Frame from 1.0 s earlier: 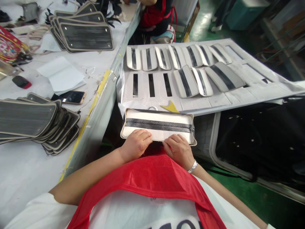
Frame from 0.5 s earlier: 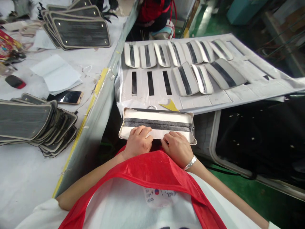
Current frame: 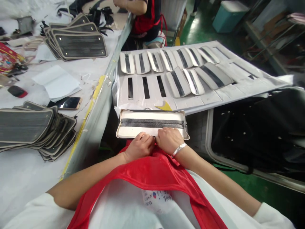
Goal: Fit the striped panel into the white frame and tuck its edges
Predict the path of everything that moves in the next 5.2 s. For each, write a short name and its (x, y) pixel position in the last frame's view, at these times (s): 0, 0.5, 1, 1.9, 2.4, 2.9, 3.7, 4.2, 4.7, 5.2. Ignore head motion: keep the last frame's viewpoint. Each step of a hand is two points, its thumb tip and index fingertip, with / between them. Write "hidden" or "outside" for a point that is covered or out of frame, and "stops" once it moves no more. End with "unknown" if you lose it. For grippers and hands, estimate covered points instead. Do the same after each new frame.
left hand: (154, 145)/(155, 143) (152, 147)/(155, 140) (153, 146)/(159, 140) (163, 146)/(164, 138) (163, 145)/(169, 139) (166, 144)/(168, 137) (126, 138)/(128, 139) (129, 146)/(132, 134) (130, 143)/(133, 140) (130, 144)/(132, 140)
right hand: (158, 136)/(161, 139) (170, 142)/(172, 141) (170, 138)/(171, 142) (181, 140)/(185, 131) (180, 138)/(180, 142) (179, 135)/(182, 132) (138, 137)/(140, 138) (140, 141)/(140, 137) (139, 142)/(137, 137) (140, 142)/(140, 142)

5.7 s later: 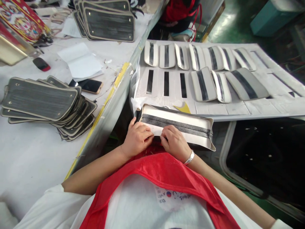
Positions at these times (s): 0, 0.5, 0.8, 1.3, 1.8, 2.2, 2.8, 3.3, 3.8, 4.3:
black bag with white striped base panel: (176, 127) (177, 127) (178, 129) (182, 129) (176, 128) (179, 128) (186, 133) (184, 126) (191, 124) (185, 130)
yellow forked plastic tool: (184, 108) (184, 108) (184, 108) (184, 108) (184, 108) (184, 108) (184, 108) (184, 108) (200, 120) (231, 144)
left hand: (153, 136)/(153, 137) (152, 135)/(154, 126) (153, 134)/(154, 128) (148, 131)/(147, 117) (172, 122)/(177, 113) (176, 122)/(179, 114) (138, 115)/(142, 109) (149, 116)/(152, 111) (197, 109)/(195, 104) (231, 114)/(217, 126)
right hand: (162, 135)/(161, 138) (160, 146)/(154, 137) (174, 149)/(167, 139) (185, 153)/(183, 142) (183, 124)/(181, 114) (186, 126)/(193, 117) unknown

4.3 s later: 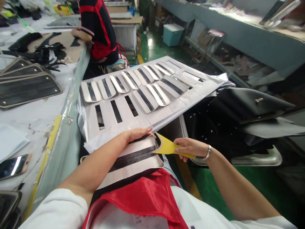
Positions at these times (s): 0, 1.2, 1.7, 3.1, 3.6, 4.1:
yellow forked plastic tool: (172, 148) (165, 134) (166, 135) (174, 150) (174, 151) (171, 181)
left hand: (154, 127)/(156, 138) (148, 130)/(152, 134) (148, 132)/(149, 140) (154, 141)/(155, 136) (154, 136)/(151, 140) (154, 144)/(152, 136)
right hand: (175, 150)/(174, 149) (149, 130)/(153, 132) (149, 132)/(153, 134) (154, 137)/(160, 146) (170, 137)/(171, 151) (170, 179)/(166, 181)

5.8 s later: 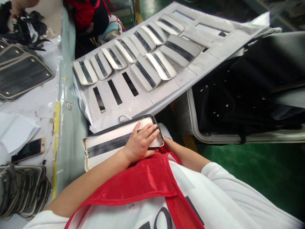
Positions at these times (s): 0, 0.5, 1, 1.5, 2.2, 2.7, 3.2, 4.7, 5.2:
yellow forked plastic tool: hidden hidden (170, 149) (171, 148) (168, 144) (166, 144) (166, 149) (152, 167) (148, 172)
left hand: (158, 150)/(159, 131) (157, 152)/(160, 134) (156, 152)/(159, 136) (154, 150)/(156, 135) (151, 150)/(154, 145) (149, 149)/(152, 147) (146, 148)/(152, 141) (171, 141)/(168, 134) (170, 146)/(165, 134)

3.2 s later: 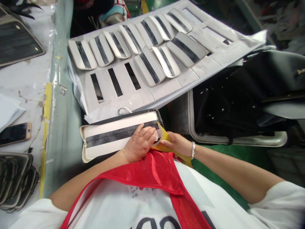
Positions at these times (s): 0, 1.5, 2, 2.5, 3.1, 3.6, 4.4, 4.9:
black bag with white striped base panel: (121, 135) (120, 132) (121, 132) (114, 139) (112, 135) (115, 130) (115, 129) (112, 129)
yellow forked plastic tool: (169, 144) (155, 160) (153, 165) (134, 131) (88, 114) (85, 116) (92, 114) (99, 117)
left hand: (150, 141)/(156, 135) (175, 137)/(172, 130) (175, 141)/(170, 130) (62, 131)/(86, 126) (66, 131)/(90, 124) (75, 133)/(93, 132) (77, 130)/(91, 130) (78, 124)/(88, 120)
right hand: (159, 142)/(163, 141) (146, 149)/(140, 149) (142, 151)/(130, 156) (126, 128)/(131, 123) (70, 121)/(85, 118) (69, 130)/(82, 124) (74, 129)/(88, 125) (79, 124)/(96, 121)

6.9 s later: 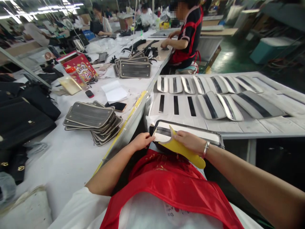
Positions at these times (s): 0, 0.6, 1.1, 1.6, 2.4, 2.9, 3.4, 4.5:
black bag with white striped base panel: (187, 134) (187, 140) (189, 138) (189, 139) (189, 140) (185, 140) (185, 139) (188, 140)
yellow forked plastic tool: (181, 148) (171, 134) (167, 132) (167, 133) (175, 136) (181, 144) (172, 134) (144, 154)
left hand: (156, 136)/(151, 141) (154, 137)/(151, 141) (156, 135)/(152, 139) (155, 128)/(152, 136) (161, 128)/(157, 133) (160, 128)/(156, 133) (156, 137)/(154, 132) (155, 138)/(154, 136)
right hand: (172, 137)/(174, 142) (163, 136)/(164, 129) (164, 135)/(164, 127) (164, 135)/(164, 127) (165, 136)/(168, 132) (170, 136)/(171, 136) (162, 134)/(165, 131) (147, 146)/(144, 147)

